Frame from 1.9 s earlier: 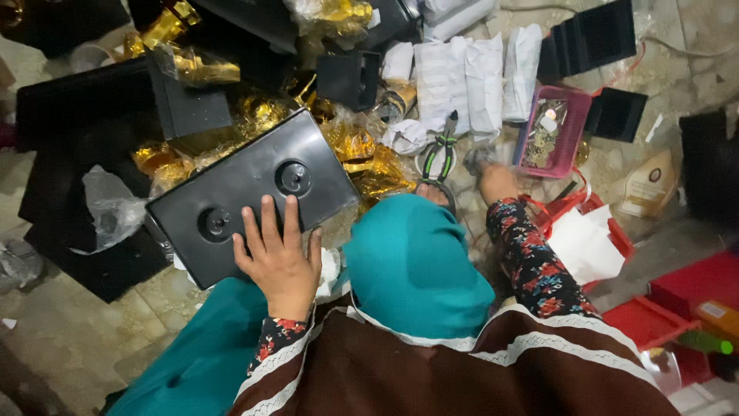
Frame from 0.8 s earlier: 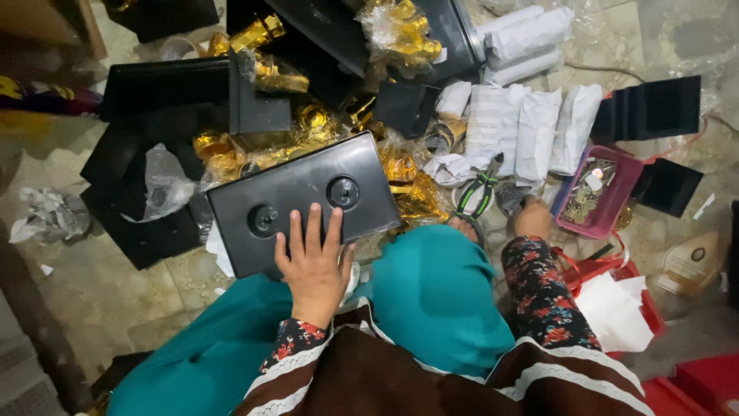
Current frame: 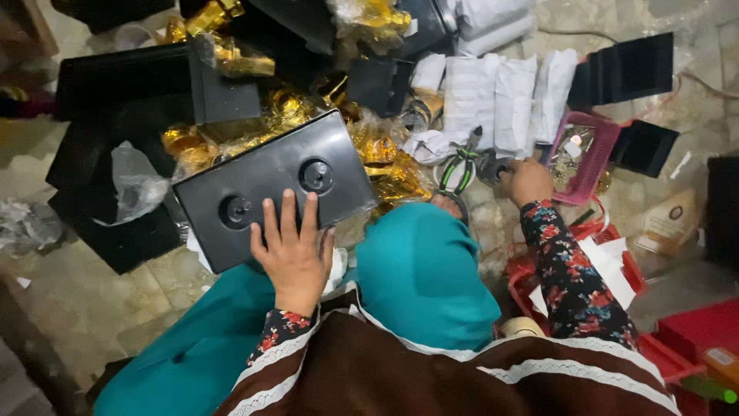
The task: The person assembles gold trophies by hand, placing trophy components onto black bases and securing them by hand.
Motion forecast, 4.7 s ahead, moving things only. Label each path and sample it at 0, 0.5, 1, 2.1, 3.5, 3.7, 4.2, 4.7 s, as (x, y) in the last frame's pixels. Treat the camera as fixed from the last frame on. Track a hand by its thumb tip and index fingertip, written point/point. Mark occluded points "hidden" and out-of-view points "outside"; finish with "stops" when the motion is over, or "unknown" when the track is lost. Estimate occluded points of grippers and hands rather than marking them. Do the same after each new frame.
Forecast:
trophy with black base and two gold-and-white pillars: (275, 191) (278, 196) (295, 203) stops
small metal nut: hidden hidden (431, 164) (329, 194) (330, 195) (326, 193) (329, 192) hidden
left hand: (334, 234)/(318, 201) (336, 234)/(320, 204) (341, 242)/(331, 213) (339, 244)/(332, 221) stops
right hand: (506, 178)/(512, 176) (460, 234)/(459, 232) (437, 179)/(430, 158) (347, 204)/(341, 199) (347, 206)/(339, 197) (344, 201)/(338, 199) (334, 208)/(348, 192) (338, 196)/(353, 184)

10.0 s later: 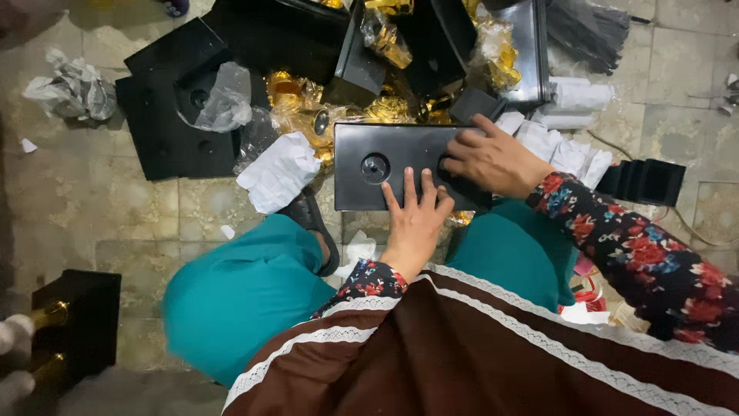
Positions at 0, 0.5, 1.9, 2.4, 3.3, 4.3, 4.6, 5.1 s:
trophy with black base and two gold-and-white pillars: (412, 166) (413, 167) (399, 156) (401, 153) (407, 154) (416, 151) stops
left hand: (436, 205)/(441, 194) (435, 208)/(442, 196) (412, 211)/(429, 186) (417, 205)/(428, 180) (424, 202)/(434, 183) (439, 225)/(435, 212) (437, 224)/(434, 212) (438, 221)/(435, 206)
right hand: (452, 177)/(453, 167) (453, 181)/(457, 166) (580, 151)/(594, 145) (526, 232)/(526, 233) (522, 235)/(532, 234) (385, 168)/(381, 155) (382, 160)/(371, 151) (381, 162)/(373, 153)

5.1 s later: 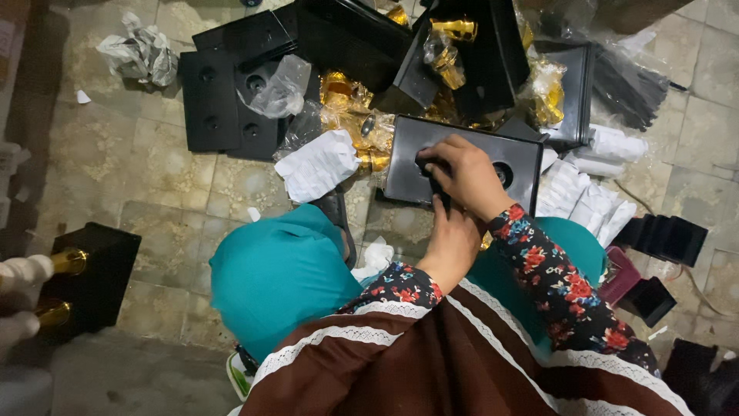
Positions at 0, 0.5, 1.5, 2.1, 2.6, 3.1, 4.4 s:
right hand: (431, 171)/(425, 161) (428, 172)/(426, 163) (422, 176)/(436, 168) (419, 177)/(434, 169) (428, 179)/(430, 170) (419, 181)/(433, 171) (425, 182)/(434, 171)

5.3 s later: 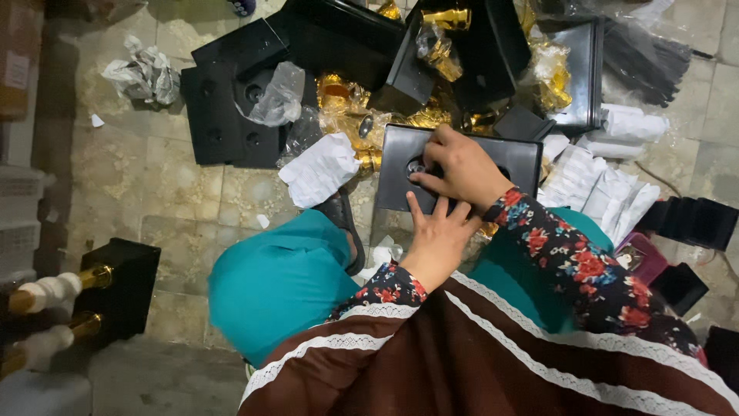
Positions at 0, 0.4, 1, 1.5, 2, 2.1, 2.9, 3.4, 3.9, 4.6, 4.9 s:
right hand: (418, 182)/(432, 170) (417, 181)/(434, 172) (421, 177)/(421, 163) (424, 176)/(422, 168) (423, 176)/(418, 167) (418, 177)/(419, 167) (415, 177)/(426, 167) (418, 183)/(419, 167) (422, 183)/(417, 166) (415, 179)/(422, 161) (417, 178)/(413, 172)

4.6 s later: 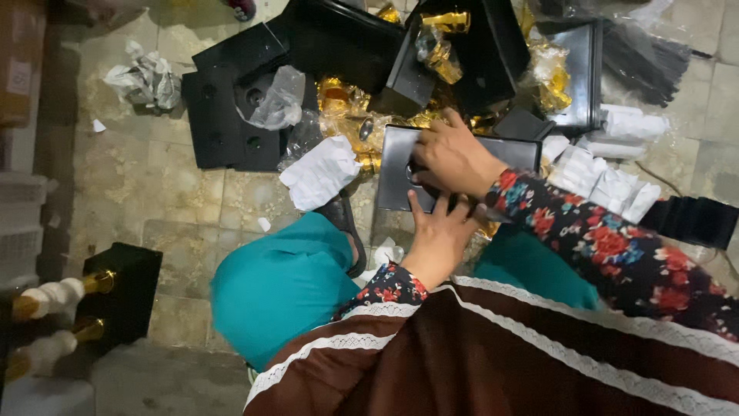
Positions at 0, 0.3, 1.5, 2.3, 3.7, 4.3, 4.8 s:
trophy with black base and two gold-and-white pillars: (458, 172) (458, 173) (457, 179) (442, 191) (464, 185) (465, 175) (500, 212)
gold trophy cup piece in clear plastic: hidden hidden hidden hidden (470, 143) (516, 230) (535, 256)
left hand: (465, 238)/(479, 221) (467, 244)/(481, 216) (463, 243)/(469, 224) (404, 173)/(413, 178) (429, 180)/(395, 124) (454, 223)/(422, 167) (500, 259)/(472, 212)
right hand: (418, 181)/(424, 164) (420, 181)/(416, 174) (414, 179)/(430, 171) (498, 204)/(492, 190) (519, 216)/(571, 131) (487, 245)/(492, 203) (511, 278)/(504, 221)

